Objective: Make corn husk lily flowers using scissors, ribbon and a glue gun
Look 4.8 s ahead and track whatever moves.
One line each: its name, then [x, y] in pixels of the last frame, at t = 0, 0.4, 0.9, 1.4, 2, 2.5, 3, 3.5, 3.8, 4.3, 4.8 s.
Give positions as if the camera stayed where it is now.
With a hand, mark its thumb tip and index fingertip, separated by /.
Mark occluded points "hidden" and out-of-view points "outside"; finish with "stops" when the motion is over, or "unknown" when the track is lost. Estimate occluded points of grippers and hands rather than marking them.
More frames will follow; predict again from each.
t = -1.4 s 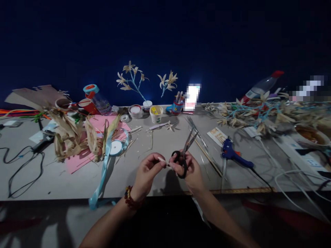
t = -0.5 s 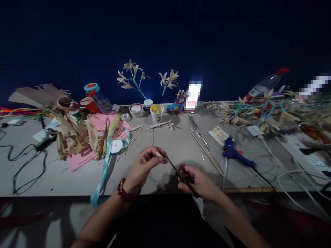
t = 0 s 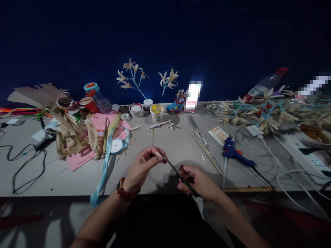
black-handled scissors: [178, 174] [178, 173] [179, 173] [179, 173] [181, 174] [182, 175] [183, 174] [183, 174] [182, 174] [180, 158] [174, 158]
small corn husk petal: [161, 156] [161, 155] [161, 154] [161, 155] [162, 157] [165, 162] [165, 162] [165, 162] [165, 162] [163, 164] [169, 165]
left hand: [164, 157]/[160, 158] [163, 157]/[160, 157] [164, 156]/[160, 157] [164, 156]/[160, 156] [165, 157]/[162, 159] [169, 164]/[164, 166] [171, 165]/[165, 168] [170, 164]/[166, 166] [170, 164]/[165, 166] stops
right hand: [174, 187]/[184, 180] [174, 187]/[184, 180] [175, 187]/[184, 180] [175, 187]/[185, 181] [176, 185]/[187, 180] [179, 189]/[189, 180] [179, 186]/[189, 180] [179, 186]/[190, 179] [177, 186]/[189, 179] [186, 166]/[187, 160] [177, 165]/[173, 159]

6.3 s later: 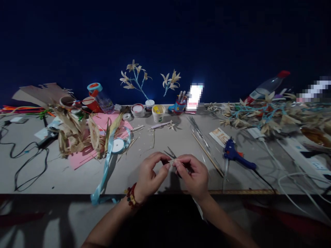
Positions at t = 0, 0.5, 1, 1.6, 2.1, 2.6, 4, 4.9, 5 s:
left hand: [168, 164]/[171, 163] [163, 159]/[167, 160] [162, 157]/[165, 160] [163, 158]/[166, 160] [166, 158]/[168, 159] [169, 162]/[172, 164] [165, 161]/[167, 166] stops
right hand: [177, 161]/[176, 164] [178, 161]/[176, 163] [179, 161]/[177, 161] [179, 161]/[177, 160] [180, 160]/[177, 159] [175, 160]/[172, 160] [182, 158]/[179, 158] [176, 160]/[174, 161] [184, 158]/[182, 160]

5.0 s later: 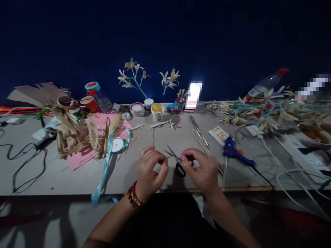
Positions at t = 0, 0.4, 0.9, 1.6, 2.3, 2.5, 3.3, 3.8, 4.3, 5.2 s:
small corn husk petal: [174, 158] [172, 158] [173, 169] [169, 169] [162, 131] hidden hidden hidden hidden hidden
narrow corn husk strip: [137, 127] [137, 127] [137, 127] [137, 127] [137, 127] [137, 127] [136, 129] [133, 128] [127, 143] [156, 151]
left hand: [165, 160]/[167, 165] [167, 161]/[168, 166] [164, 166]/[172, 166] [163, 160]/[161, 165] [146, 158]/[147, 163] [162, 174]/[165, 175] [129, 126]/[127, 128] [132, 128]/[133, 129] [124, 150]/[124, 150] [151, 167]/[152, 167]
right hand: [184, 157]/[182, 158] [178, 159]/[176, 161] [177, 168]/[174, 172] [174, 169]/[175, 173] [166, 134]/[163, 132] [153, 165]/[151, 153] [173, 156]/[170, 154] [178, 158]/[175, 158] [175, 161]/[172, 162] [153, 161]/[155, 164]

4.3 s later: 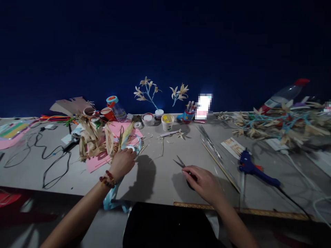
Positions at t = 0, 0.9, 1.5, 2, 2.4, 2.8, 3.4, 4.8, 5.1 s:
black-handled scissors: [186, 169] [186, 169] [186, 169] [189, 172] [189, 175] [167, 181] [167, 176] [167, 152] [167, 149]
narrow corn husk strip: [139, 151] [166, 160] [163, 169] [155, 161] [151, 156] [150, 155] [153, 155] [162, 170] [160, 164]
left hand: [136, 157]/[136, 157] [161, 175]/[162, 176] [164, 174]/[162, 173] [157, 163]/[154, 165] [155, 160]/[152, 163] [154, 157]/[152, 160] [157, 158]/[155, 162] [162, 169]/[160, 172] [160, 169]/[159, 172]
right hand: [185, 172]/[182, 173] [163, 170]/[164, 173] [165, 179]/[167, 182] [195, 180]/[199, 175] [196, 179]/[198, 180] [172, 195]/[173, 189] [171, 188]/[172, 188] [160, 168]/[167, 160] [160, 163]/[167, 156]

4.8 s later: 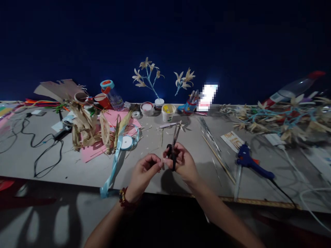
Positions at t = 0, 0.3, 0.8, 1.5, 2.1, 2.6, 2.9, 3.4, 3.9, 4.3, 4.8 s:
black-handled scissors: [173, 147] [173, 143] [165, 173] [166, 175] [167, 175] [167, 175] [167, 175] [167, 175] [167, 174] [166, 174] [166, 167]
narrow corn husk strip: [162, 163] [160, 157] [151, 147] [151, 148] [152, 150] [156, 156] [156, 156] [156, 157] [155, 159] [154, 159] [151, 160]
left hand: [163, 162]/[161, 165] [161, 162]/[160, 165] [155, 156]/[155, 160] [156, 157]/[155, 161] [156, 159]/[156, 162] [159, 162]/[157, 166] [159, 162]/[157, 165] [158, 163]/[157, 166] [157, 163]/[155, 167] [156, 164]/[154, 168] [153, 162]/[151, 165]
right hand: [161, 162]/[168, 153] [161, 156]/[168, 149] [162, 185]/[169, 182] [160, 185]/[168, 182] [163, 185]/[171, 183] [163, 185]/[170, 182] [163, 184]/[170, 183] [164, 185]/[171, 184] [163, 185]/[175, 182] [162, 185]/[174, 182] [162, 174]/[174, 176]

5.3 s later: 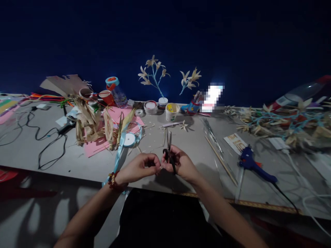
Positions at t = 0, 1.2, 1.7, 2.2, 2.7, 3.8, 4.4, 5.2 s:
black-handled scissors: [169, 151] [178, 172] [177, 173] [178, 174] [178, 174] [179, 176] [180, 175] [185, 160]
narrow corn husk strip: [161, 165] [159, 154] [160, 155] [161, 155] [160, 156] [163, 163] [163, 162] [166, 162]
left hand: [161, 168]/[159, 170] [162, 156]/[162, 159] [164, 157]/[164, 159] [163, 157]/[162, 159] [163, 158]/[161, 159] [167, 163]/[163, 165] [169, 164]/[166, 165] [169, 162]/[166, 162]
right hand: [159, 167]/[164, 157] [177, 182]/[180, 179] [174, 187]/[181, 181] [173, 188]/[182, 181] [172, 190]/[184, 182] [175, 188]/[185, 183] [174, 187]/[187, 181] [191, 167]/[192, 163]

